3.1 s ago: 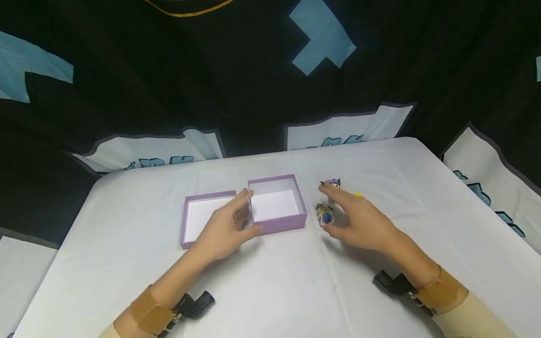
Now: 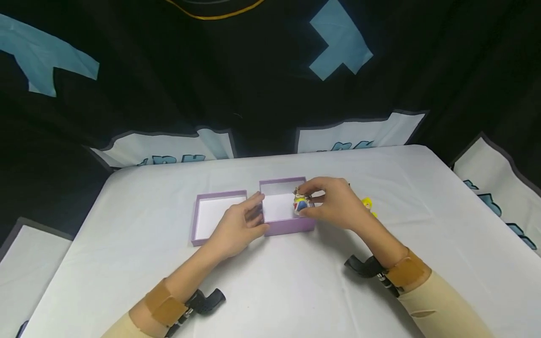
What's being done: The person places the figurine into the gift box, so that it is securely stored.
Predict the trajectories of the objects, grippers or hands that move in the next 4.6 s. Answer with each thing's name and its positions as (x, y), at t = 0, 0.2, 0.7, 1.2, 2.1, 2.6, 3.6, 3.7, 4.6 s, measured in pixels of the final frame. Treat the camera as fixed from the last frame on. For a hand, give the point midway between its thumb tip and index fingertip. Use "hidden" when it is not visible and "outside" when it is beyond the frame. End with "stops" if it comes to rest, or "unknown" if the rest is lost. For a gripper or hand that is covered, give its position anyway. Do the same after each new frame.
small blue, yellow and white figurine: (301, 202) (295, 203) (282, 209) (272, 215) stops
right hand: (292, 205) (285, 206) (274, 210) (268, 215) (270, 203) (298, 184) (336, 193) (336, 193) (331, 196)

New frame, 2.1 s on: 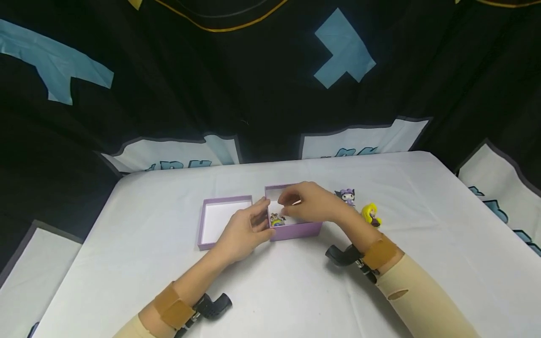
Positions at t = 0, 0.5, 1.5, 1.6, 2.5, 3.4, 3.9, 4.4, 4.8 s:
purple and black Kuromi figurine: (347, 198) (346, 198) (346, 199) (347, 198) (341, 201) (323, 191) (296, 200) (288, 207) (286, 207)
right hand: (275, 208) (303, 188) (340, 198) (340, 198) (336, 201) (317, 192) (291, 200) (281, 208) (278, 209)

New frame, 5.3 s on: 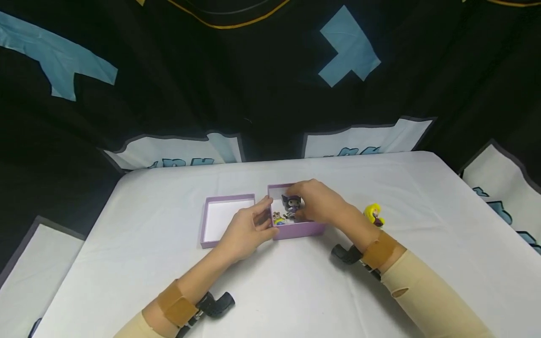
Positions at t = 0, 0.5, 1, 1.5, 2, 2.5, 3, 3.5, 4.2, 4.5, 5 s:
yellow-haired princess figurine: (374, 215) (374, 215) (374, 215) (374, 215) (373, 215) (369, 216) (358, 221) (343, 212) (318, 205) (313, 206) (308, 206)
right hand: (284, 205) (311, 194) (349, 197) (370, 209) (364, 213) (361, 215) (347, 219) (333, 211) (308, 203) (304, 204) (299, 206)

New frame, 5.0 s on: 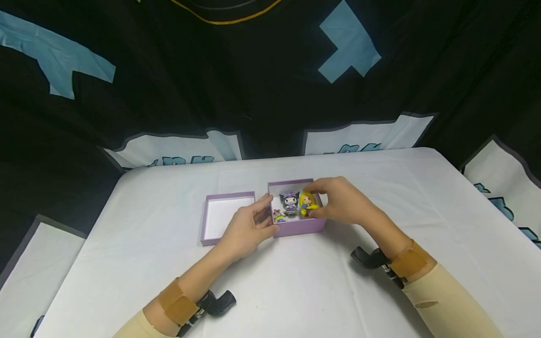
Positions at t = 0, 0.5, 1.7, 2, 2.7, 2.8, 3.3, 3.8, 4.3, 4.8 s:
purple gift box lid: (229, 217) (229, 217) (229, 217) (229, 217) (232, 219) (233, 218) (240, 195) (279, 167) (292, 169) (304, 175)
left hand: (270, 210) (269, 211) (256, 196) (220, 182) (211, 210) (210, 209) (211, 184) (248, 163) (255, 161) (267, 176)
right hand: (299, 203) (298, 208) (281, 203) (255, 208) (240, 221) (240, 220) (256, 194) (302, 160) (317, 155) (326, 173)

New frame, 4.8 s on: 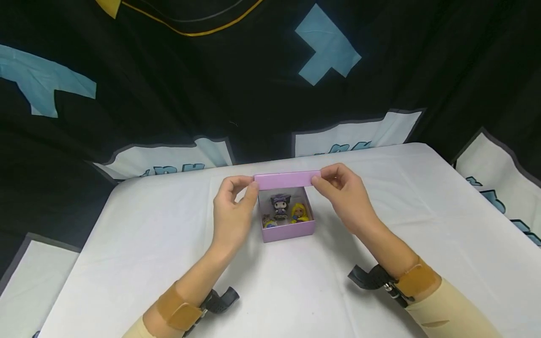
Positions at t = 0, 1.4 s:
purple gift box lid: (287, 179) (284, 203)
left hand: (249, 182) (257, 226)
right hand: (309, 176) (303, 214)

